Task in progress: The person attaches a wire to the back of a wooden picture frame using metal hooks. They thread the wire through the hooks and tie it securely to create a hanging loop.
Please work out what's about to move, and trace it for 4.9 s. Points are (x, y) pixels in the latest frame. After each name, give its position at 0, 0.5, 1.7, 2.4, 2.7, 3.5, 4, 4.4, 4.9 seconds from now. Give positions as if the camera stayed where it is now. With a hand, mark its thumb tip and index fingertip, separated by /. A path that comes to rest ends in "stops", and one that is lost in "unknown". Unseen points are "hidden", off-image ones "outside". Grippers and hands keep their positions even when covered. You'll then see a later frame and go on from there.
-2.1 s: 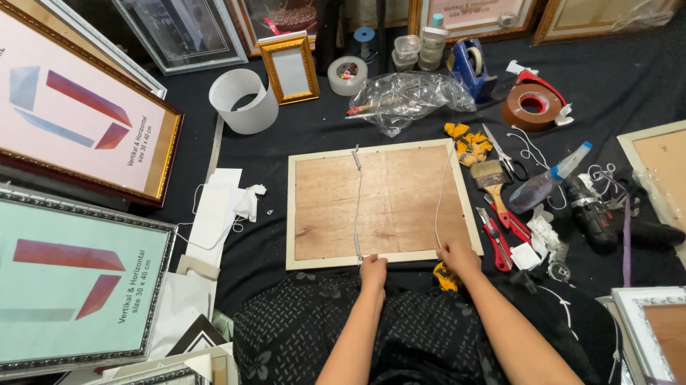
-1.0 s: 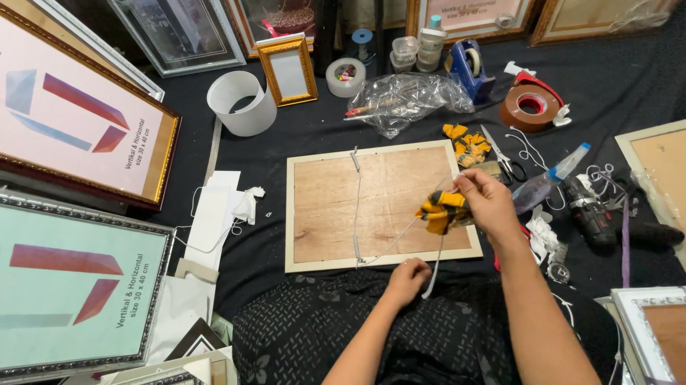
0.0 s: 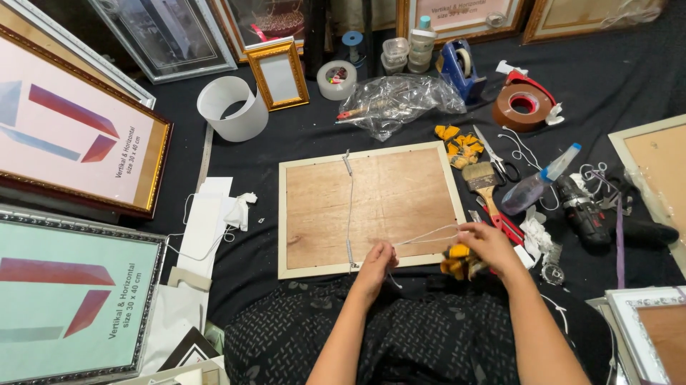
loose white string: (423, 236) hidden (518, 143) stops
yellow and black striped cloth: (461, 261) (408, 277) (440, 249) (484, 214) stops
wooden paintbrush with red tip: (482, 183) (482, 183) (482, 183) (481, 178) (479, 171) (466, 188) (384, 232) (327, 262) (296, 264)
left hand: (389, 244)/(395, 255) (412, 235)/(417, 236) (354, 261)/(349, 261) (352, 260)/(349, 262) (359, 258)/(349, 261) (357, 262)/(352, 262) (314, 243)/(315, 242) (294, 258)/(297, 256) (281, 255)/(284, 253)
right hand: (457, 236)/(456, 228) (404, 249)/(399, 243) (450, 228)/(452, 232) (492, 221)/(499, 216) (487, 208)/(501, 208) (487, 200)/(496, 195) (453, 224)/(462, 226) (350, 247)/(353, 244) (438, 233)/(444, 230)

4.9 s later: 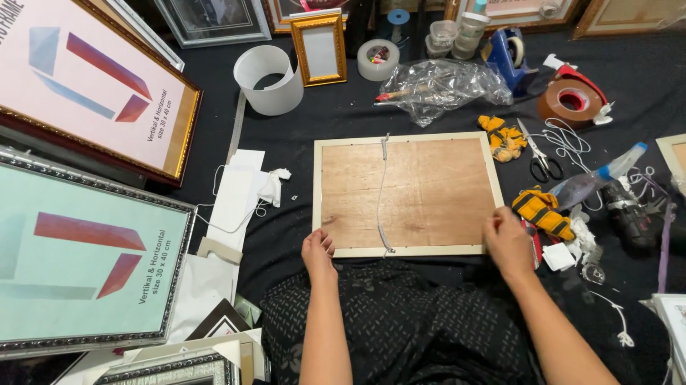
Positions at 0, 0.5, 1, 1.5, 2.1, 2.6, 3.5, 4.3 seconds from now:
wooden paintbrush with red tip: (369, 241) (347, 244) (324, 248) (326, 179) (349, 121) (405, 131) (471, 154) (441, 254)
left hand: (319, 232)/(320, 231) (283, 245)/(283, 246) (289, 236)/(290, 235) (317, 220)/(320, 219) (323, 218)/(327, 218) (322, 216)/(325, 216) (335, 220)/(328, 217) (374, 244)/(369, 239)
right hand: (489, 221)/(495, 219) (341, 223)/(345, 220) (327, 225)/(326, 225) (335, 153)/(335, 153) (352, 111)/(355, 109) (418, 118)/(422, 116) (480, 163)/(476, 151) (448, 255)/(450, 246)

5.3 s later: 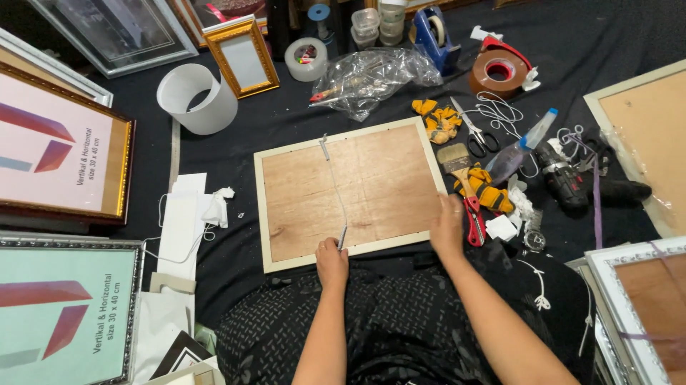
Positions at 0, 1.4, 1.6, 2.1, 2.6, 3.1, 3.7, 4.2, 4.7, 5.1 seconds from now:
left hand: (347, 251)/(336, 244) (340, 253)/(334, 246) (340, 251)/(335, 247) (343, 246)/(337, 244) (342, 251)/(340, 246) (344, 251)/(346, 242) (336, 246)/(341, 242) (348, 248)/(342, 246) (333, 245)/(334, 239) (340, 243)/(342, 246)
right hand: (437, 218)/(440, 195) (371, 252)/(367, 242) (371, 251)/(367, 241) (373, 251)/(367, 242) (376, 250)/(372, 243) (346, 242)/(349, 238) (360, 243)/(348, 238) stops

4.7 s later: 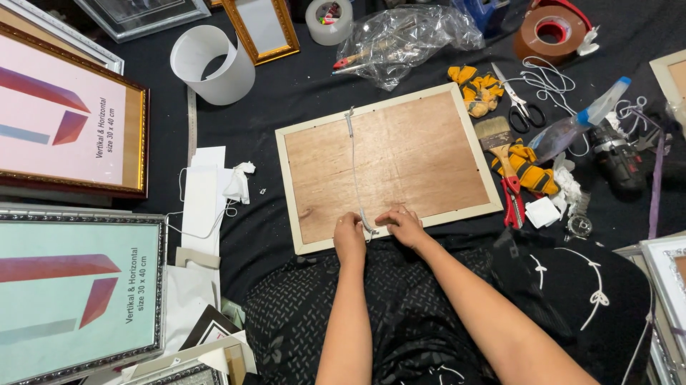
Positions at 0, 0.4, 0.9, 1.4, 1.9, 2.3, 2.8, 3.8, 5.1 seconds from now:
left hand: (359, 226)/(360, 220) (365, 224)/(367, 226) (368, 225)/(369, 228) (371, 221)/(370, 225) (374, 221)/(372, 225) (373, 232)/(357, 212) (367, 226)/(367, 228) (374, 233)/(370, 227) (360, 230)/(360, 227)

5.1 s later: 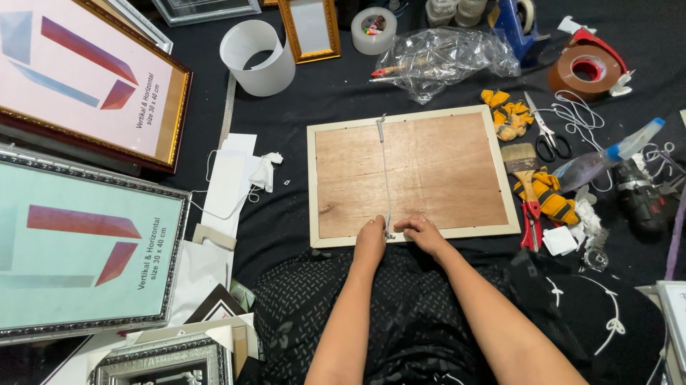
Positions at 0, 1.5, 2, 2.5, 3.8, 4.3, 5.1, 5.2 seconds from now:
white hanging cord with knotted ends: (386, 178) (383, 179) (380, 179) (383, 178) (395, 222) stops
left hand: (382, 231)/(382, 229) (355, 214)/(350, 204) (389, 237)/(388, 232) (384, 231)/(384, 229) (389, 290)/(389, 286) outside outside outside
right hand: (403, 232)/(394, 224) (418, 243)/(416, 244) (416, 246)/(414, 247) (417, 242)/(414, 239) (430, 261)/(428, 252) (517, 277)/(526, 277) unknown

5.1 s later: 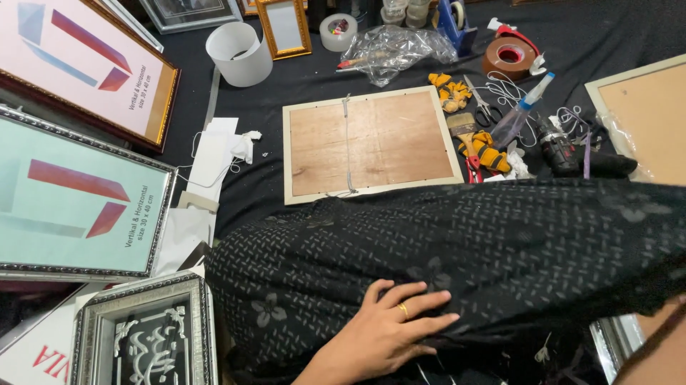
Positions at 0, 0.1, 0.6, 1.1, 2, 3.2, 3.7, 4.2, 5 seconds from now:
left hand: (427, 346)/(448, 317) (426, 357)/(447, 337) (387, 183)/(407, 187) (336, 193)/(338, 189) (341, 186)/(341, 187) (347, 187)/(347, 183) (346, 185)/(346, 182) (353, 180)/(349, 182) (344, 187)/(345, 178)

